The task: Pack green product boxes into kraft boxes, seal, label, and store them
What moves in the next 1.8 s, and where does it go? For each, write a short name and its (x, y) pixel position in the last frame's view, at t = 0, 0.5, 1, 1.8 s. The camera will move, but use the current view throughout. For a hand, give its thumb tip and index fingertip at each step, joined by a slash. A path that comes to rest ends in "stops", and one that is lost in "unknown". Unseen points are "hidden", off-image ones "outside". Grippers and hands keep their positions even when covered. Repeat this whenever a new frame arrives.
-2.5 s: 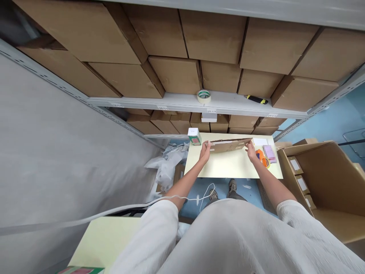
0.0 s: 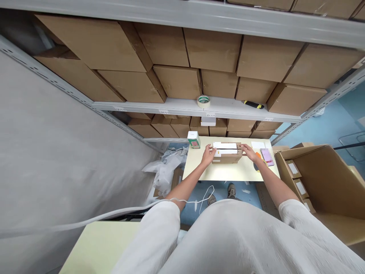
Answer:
right hand: (241, 147)/(239, 147) (238, 149)/(239, 146) (238, 155)/(237, 149) (253, 161)/(257, 160)

